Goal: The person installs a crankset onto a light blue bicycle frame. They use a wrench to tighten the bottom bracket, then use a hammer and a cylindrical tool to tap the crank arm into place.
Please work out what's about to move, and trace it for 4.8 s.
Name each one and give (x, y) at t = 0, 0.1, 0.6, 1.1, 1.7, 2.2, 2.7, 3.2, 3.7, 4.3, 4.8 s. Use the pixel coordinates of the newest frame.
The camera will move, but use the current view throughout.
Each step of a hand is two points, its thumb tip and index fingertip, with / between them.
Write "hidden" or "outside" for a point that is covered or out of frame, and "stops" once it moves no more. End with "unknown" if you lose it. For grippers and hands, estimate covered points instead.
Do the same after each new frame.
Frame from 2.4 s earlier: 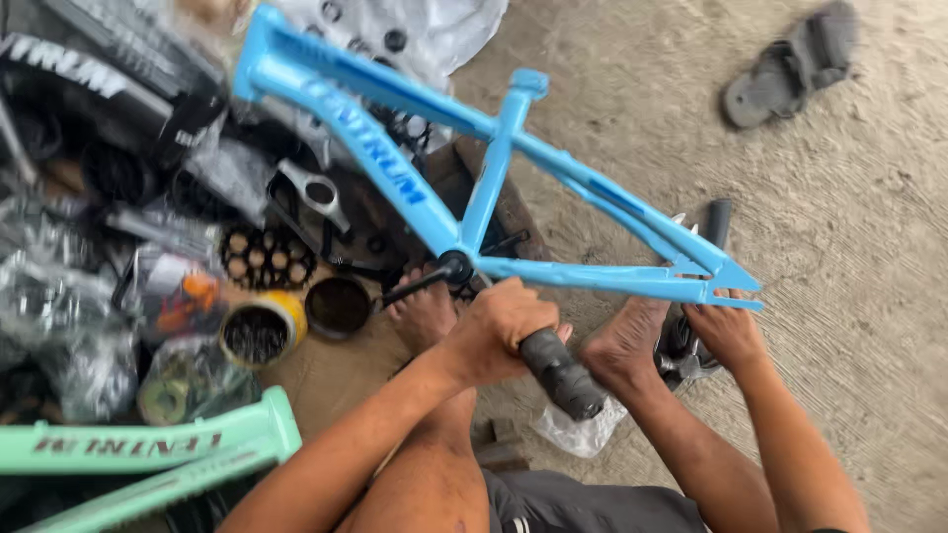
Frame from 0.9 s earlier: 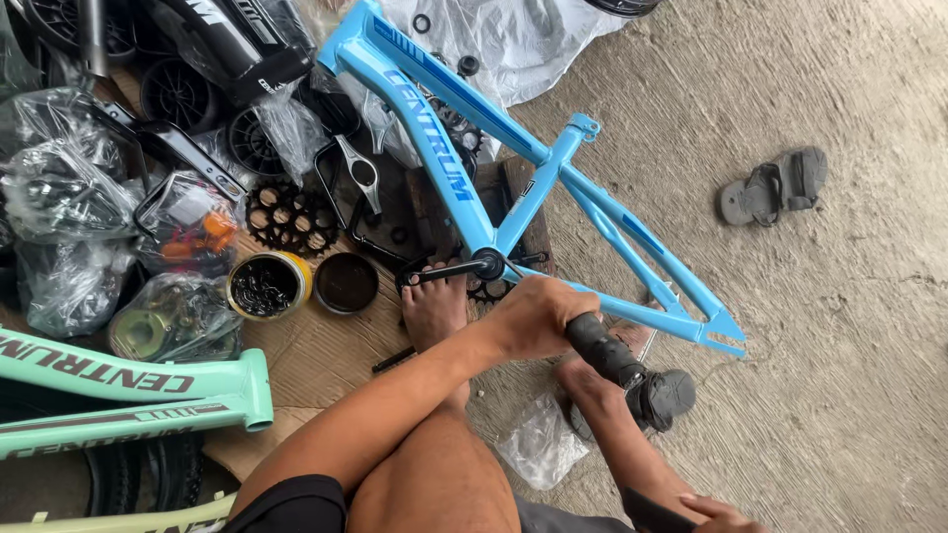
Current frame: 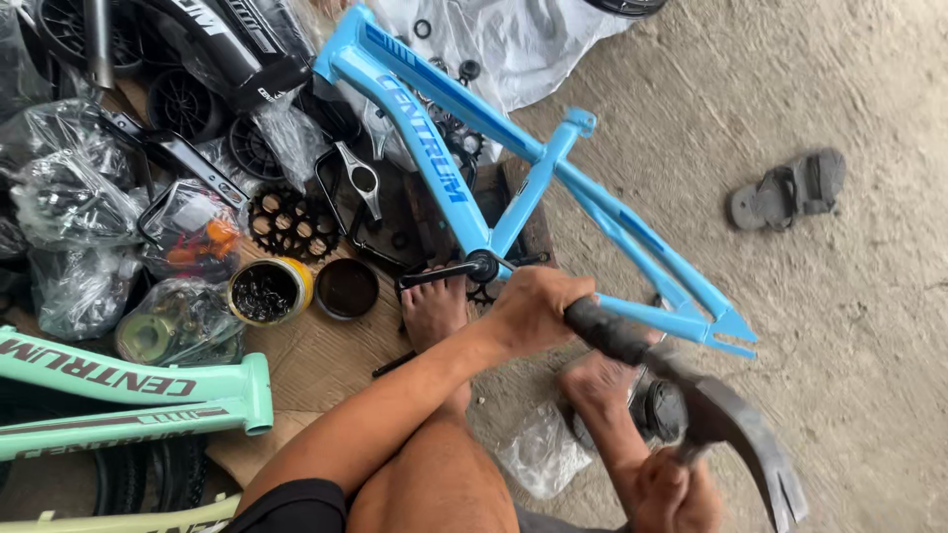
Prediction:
claw hammer with black grip: (690, 449) (756, 482) (832, 495) (793, 447) (779, 432) (849, 477) (795, 470) (728, 372) (828, 406) (807, 354) (788, 328)
screwdriver with thick black taped handle: (592, 323) (594, 325) (597, 313) (612, 321) (606, 308) (604, 300) (604, 289) (597, 282) (616, 287) (612, 256) (608, 249)
left hand: (596, 303)/(574, 304) (597, 308)/(583, 307) (595, 293)/(578, 294) (613, 301)/(597, 298) (604, 281)/(590, 290) (603, 278)/(591, 277) (601, 271)/(589, 271) (594, 263)/(583, 262) (617, 267)/(594, 275) (600, 265)/(595, 239) (592, 256)/(585, 234)
right hand: (678, 459)/(657, 450) (708, 472)/(679, 465) (702, 455)/(672, 452) (785, 464)/(740, 468) (599, 316)/(601, 321) (595, 316)/(597, 323) (598, 316)/(596, 325) (604, 319)/(599, 328) (774, 367)/(738, 384) (805, 369)/(757, 374) (805, 363)/(790, 381)

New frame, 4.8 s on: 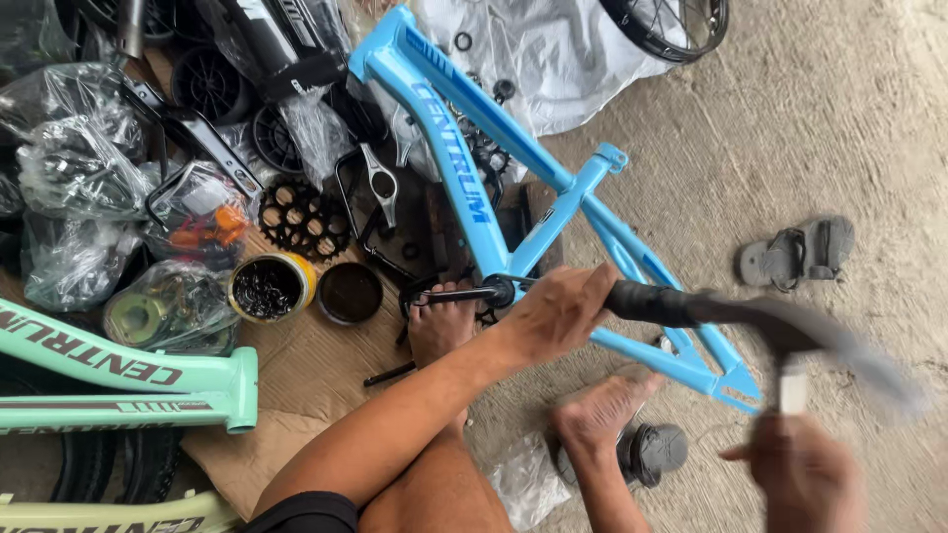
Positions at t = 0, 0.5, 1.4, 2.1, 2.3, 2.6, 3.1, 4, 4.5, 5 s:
claw hammer with black grip: (789, 400) (824, 525) (904, 406) (778, 380) (883, 477) (882, 440) (833, 368) (858, 500) (689, 504) (570, 456)
screwdriver with thick black taped handle: (628, 301) (643, 308) (631, 293) (627, 280) (610, 283) (652, 307) (638, 292) (633, 291) (558, 441) (476, 465)
left hand: (610, 303)/(608, 282) (618, 304)/(616, 292) (608, 304)/(607, 275) (612, 283)/(605, 270) (592, 287)/(590, 253) (637, 314)/(624, 292) (620, 292)/(613, 277) (611, 290)/(612, 276) (538, 447)/(545, 429) (489, 318)/(504, 291)
right hand: (803, 438)/(784, 453) (907, 459)/(885, 480) (855, 418)/(816, 434) (754, 421)/(770, 451) (823, 493)/(872, 480) (858, 433)/(844, 441) (857, 391)/(803, 406) (919, 422)/(937, 481) (689, 528)/(650, 517) (531, 477)/(538, 489)

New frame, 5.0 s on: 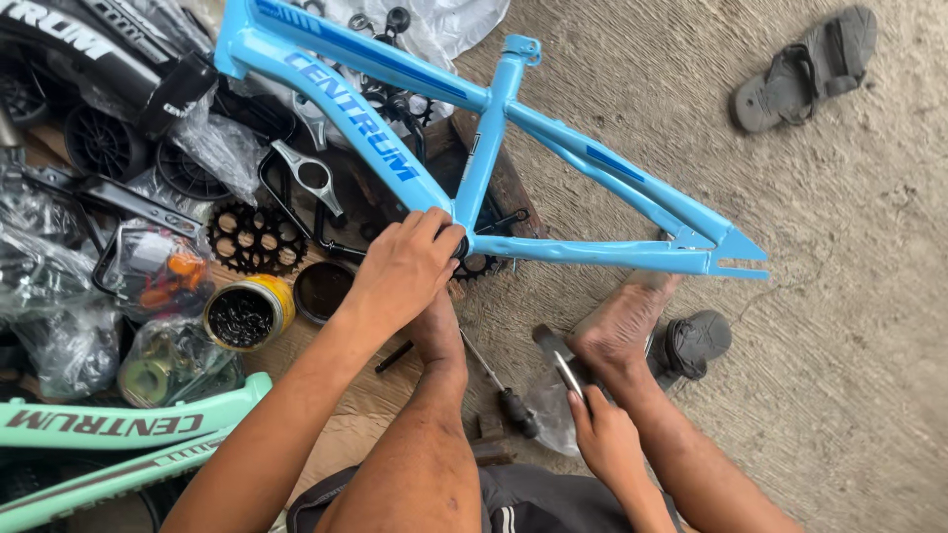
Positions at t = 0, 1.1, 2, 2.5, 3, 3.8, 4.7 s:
claw hammer with black grip: (570, 378) (553, 367) (533, 370) (533, 370) (533, 370) (546, 365) (551, 372)
screwdriver with thick black taped handle: (511, 403) (511, 403) (506, 400) (549, 394) (542, 228) (469, 119) (474, 110)
left hand: (456, 265)/(459, 232) (442, 264)/(434, 242) (370, 320)/(356, 303) (374, 372)/(361, 343) (553, 296)/(554, 187) (523, 143)/(509, 130) (523, 137)/(498, 123)
right hand: (572, 399)/(583, 407) (547, 383)/(563, 378) (496, 406)/(507, 387) (548, 410)/(548, 376) (579, 250)/(606, 178) (548, 375)/(553, 354) (552, 381)/(564, 371)

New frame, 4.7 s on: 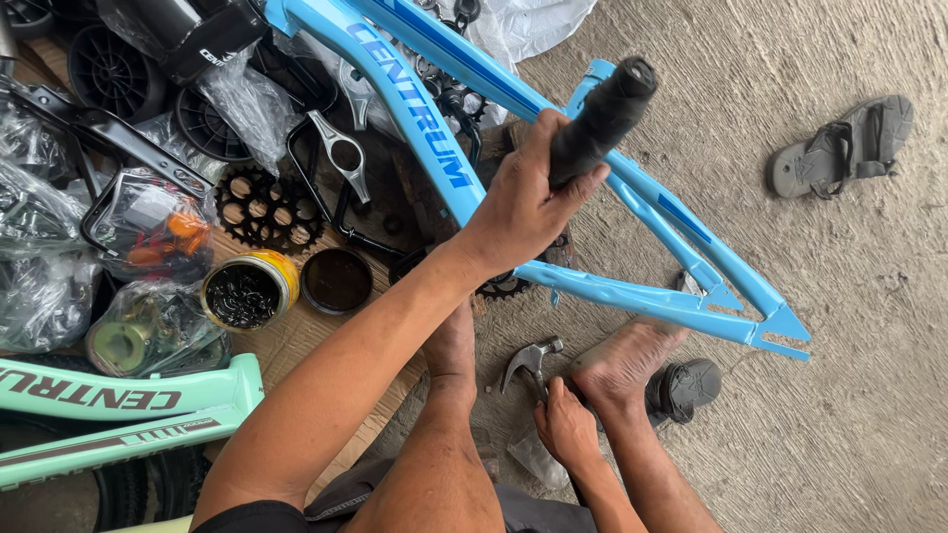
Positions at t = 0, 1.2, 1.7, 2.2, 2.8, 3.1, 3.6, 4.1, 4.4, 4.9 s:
claw hammer with black grip: (544, 394) (933, 360) outside outside (928, 270) outside outside (896, 180) (883, 179) outside
screwdriver with thick black taped handle: (581, 142) (609, 193) (612, 206) (599, 130) (602, 153) (600, 175) (593, 177) (571, 135) (582, 151) (584, 177)
left hand: (604, 172)/(577, 150) (626, 217)/(612, 193) (607, 228)/(593, 198) (613, 169)/(594, 158) (607, 192)/(589, 170) (604, 212)/(591, 170) (593, 209)/(581, 170) (576, 178)/(563, 156) (586, 190)/(569, 164) (584, 211)/(566, 182)
right hand: (540, 402)/(554, 393) (882, 391)/(861, 365) (632, 328)/(681, 290) (830, 322)/(893, 229) (910, 301)/outside (706, 280)/(778, 227) (658, 317)/(694, 289) (672, 317)/(699, 286) (677, 316)/(702, 285) (656, 322)/(677, 297)

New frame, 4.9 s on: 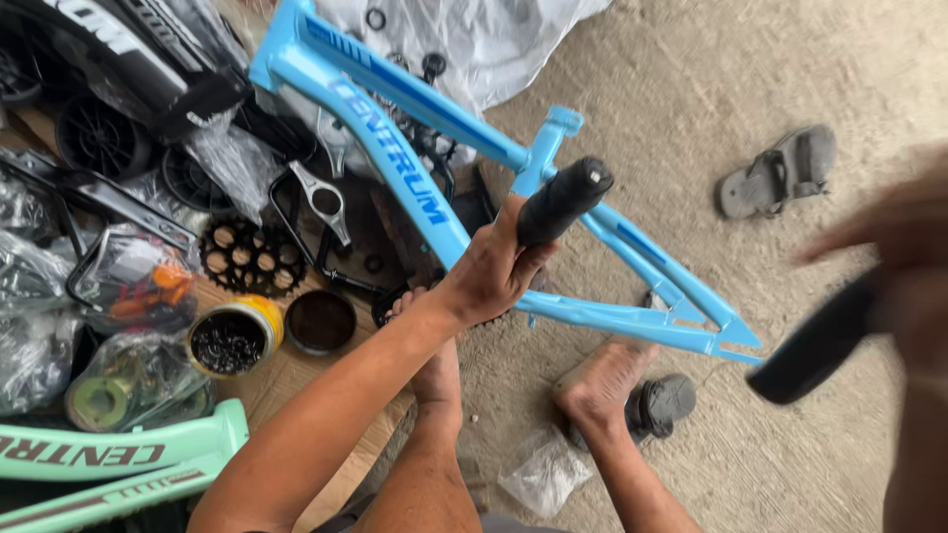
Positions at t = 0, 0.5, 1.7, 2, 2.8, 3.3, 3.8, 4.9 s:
claw hammer with black grip: (881, 289) (766, 225) (780, 248) (771, 243) (742, 232) (734, 233) (730, 248) (777, 288)
screwdriver with thick black taped handle: (548, 212) (536, 208) (531, 195) (532, 196) (535, 220) (528, 224) (537, 240) (555, 230)
left hand: (551, 242)/(533, 217) (544, 238)/(527, 212) (540, 229)/(522, 210) (542, 232)/(524, 213) (542, 250)/(522, 226) (533, 260)/(520, 232) (562, 270)/(552, 224) (595, 244)/(583, 230)
right hand: (629, 342)/(647, 316) (645, 348)/(664, 321) (653, 331)/(635, 313) (644, 336)/(638, 323) (742, 247)/(720, 173) (745, 260)/(720, 177) (748, 272)/(721, 192) (615, 334)/(657, 309)

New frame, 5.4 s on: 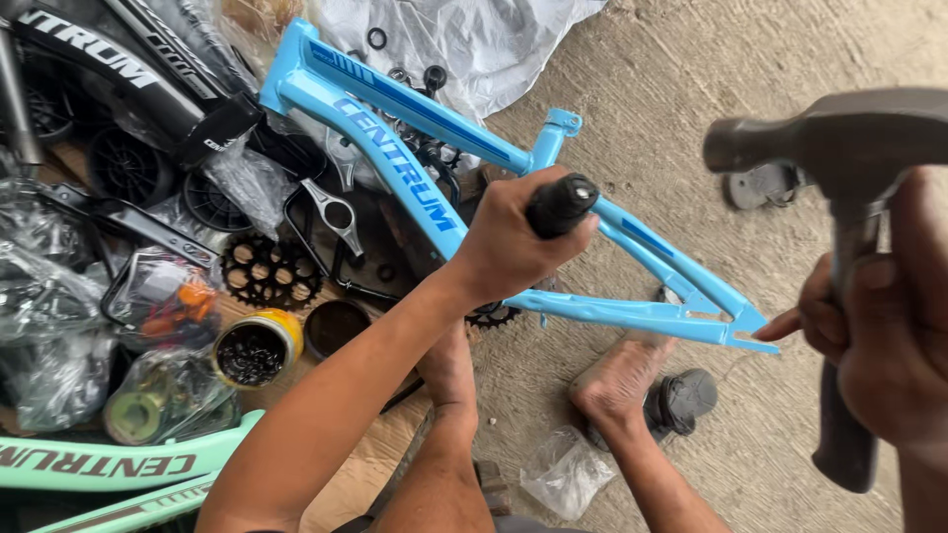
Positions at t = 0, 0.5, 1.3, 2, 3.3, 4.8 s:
claw hammer with black grip: (856, 259) outside (836, 401) (726, 310) (689, 309) (831, 230)
screwdriver with thick black taped handle: (551, 210) (502, 162) (545, 129) (518, 128) (531, 165) (570, 182)
left hand: (589, 224)/(568, 218) (550, 175)/(514, 181) (590, 150)/(555, 154) (568, 133)/(543, 143) (576, 172)/(558, 175) (604, 200)/(588, 192)
right hand: (669, 306)/(733, 268) outside (836, 400)/(863, 324) (717, 313)/(732, 244) (683, 309)/(695, 247) (827, 250)/(841, 166)

